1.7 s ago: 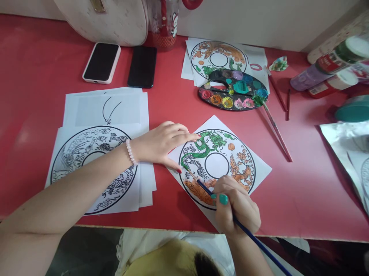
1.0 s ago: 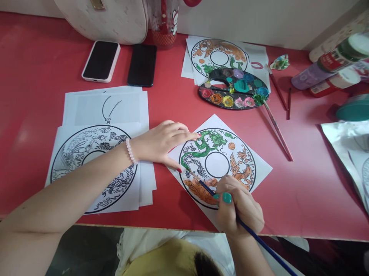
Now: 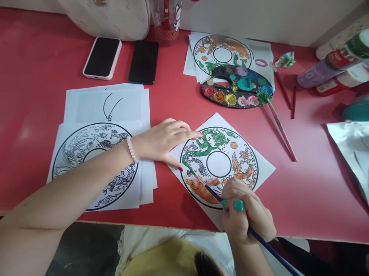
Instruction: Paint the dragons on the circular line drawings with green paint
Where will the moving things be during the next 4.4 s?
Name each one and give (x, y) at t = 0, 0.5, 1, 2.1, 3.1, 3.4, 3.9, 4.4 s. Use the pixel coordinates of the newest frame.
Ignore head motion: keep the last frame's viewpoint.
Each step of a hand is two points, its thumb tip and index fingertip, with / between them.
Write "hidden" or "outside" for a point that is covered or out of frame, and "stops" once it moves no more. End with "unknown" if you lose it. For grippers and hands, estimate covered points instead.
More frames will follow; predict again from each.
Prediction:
blue-handled paintbrush: (246, 225) (248, 228) (247, 228) (250, 226) (243, 226) (240, 223) (237, 221) (236, 221)
right hand: (231, 197)/(229, 215) (234, 201)/(232, 219) (234, 201)/(232, 219) (235, 196)/(236, 216) (231, 200)/(227, 215) (228, 198)/(224, 212) (219, 193)/(218, 207) (214, 190)/(216, 205)

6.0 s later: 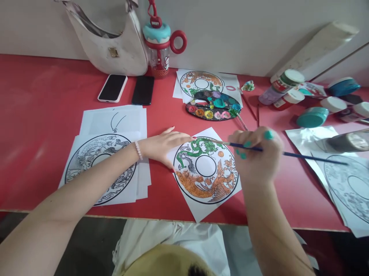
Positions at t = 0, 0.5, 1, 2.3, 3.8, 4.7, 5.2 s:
blue-handled paintbrush: (274, 152) (227, 152) (224, 155) (227, 154) (230, 156) (236, 156) (241, 156)
right hand: (257, 131)/(249, 151) (200, 143)/(211, 155) (197, 147)/(208, 157) (199, 146)/(212, 157) (199, 146)/(213, 158) (203, 148)/(216, 159) (205, 148)/(218, 159)

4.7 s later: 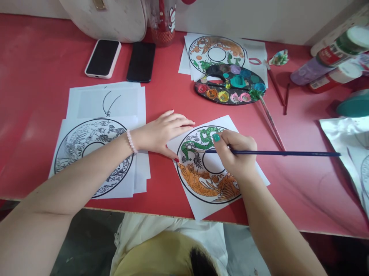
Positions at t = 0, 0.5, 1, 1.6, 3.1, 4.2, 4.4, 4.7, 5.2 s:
blue-handled paintbrush: (262, 153) (270, 153) (274, 152) (272, 153) (273, 156) (275, 153) stops
right hand: (215, 140)/(232, 154) (218, 140)/(235, 154) (220, 139)/(240, 154) (218, 140)/(238, 155) (215, 146)/(239, 159) (220, 140)/(241, 154) (218, 144)/(239, 159) (221, 140)/(240, 154) (218, 142)/(238, 157)

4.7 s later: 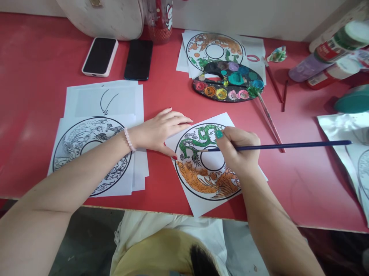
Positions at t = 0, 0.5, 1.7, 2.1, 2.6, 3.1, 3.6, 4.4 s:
blue-handled paintbrush: (270, 146) (270, 146) (273, 147) (272, 148) (270, 151) (266, 151) (260, 152) (254, 152)
right hand: (219, 137)/(237, 150) (215, 139)/(236, 153) (216, 136)/(237, 151) (216, 137)/(236, 152) (214, 135)/(232, 152) (212, 136)/(228, 151) (209, 136)/(224, 152) (206, 135)/(220, 150)

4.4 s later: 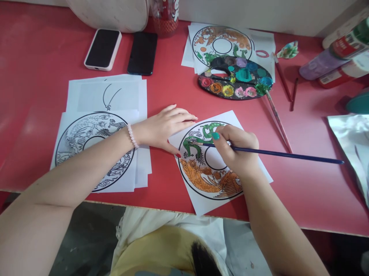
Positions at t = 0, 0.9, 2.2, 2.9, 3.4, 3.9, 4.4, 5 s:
blue-handled paintbrush: (264, 152) (264, 152) (254, 152) (248, 151) (248, 153) (251, 150) (252, 149) (257, 149)
right hand: (213, 133)/(227, 149) (217, 131)/(233, 148) (215, 134)/(234, 149) (214, 133)/(230, 147) (213, 134)/(230, 147) (219, 132)/(235, 146) (220, 132)/(236, 147) (223, 132)/(239, 148)

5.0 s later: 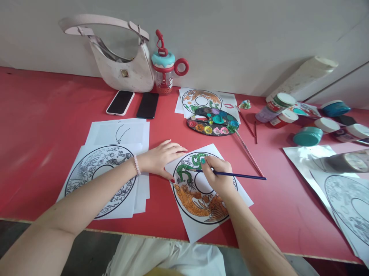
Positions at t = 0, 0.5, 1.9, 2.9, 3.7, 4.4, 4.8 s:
blue-handled paintbrush: (227, 174) (227, 175) (228, 173) (229, 173) (260, 148) (250, 138) (239, 154)
right hand: (204, 161)/(215, 173) (203, 162)/(215, 174) (205, 161)/(217, 173) (206, 160)/(218, 171) (251, 131)/(243, 139) (245, 128)/(241, 136) (223, 134)/(218, 132)

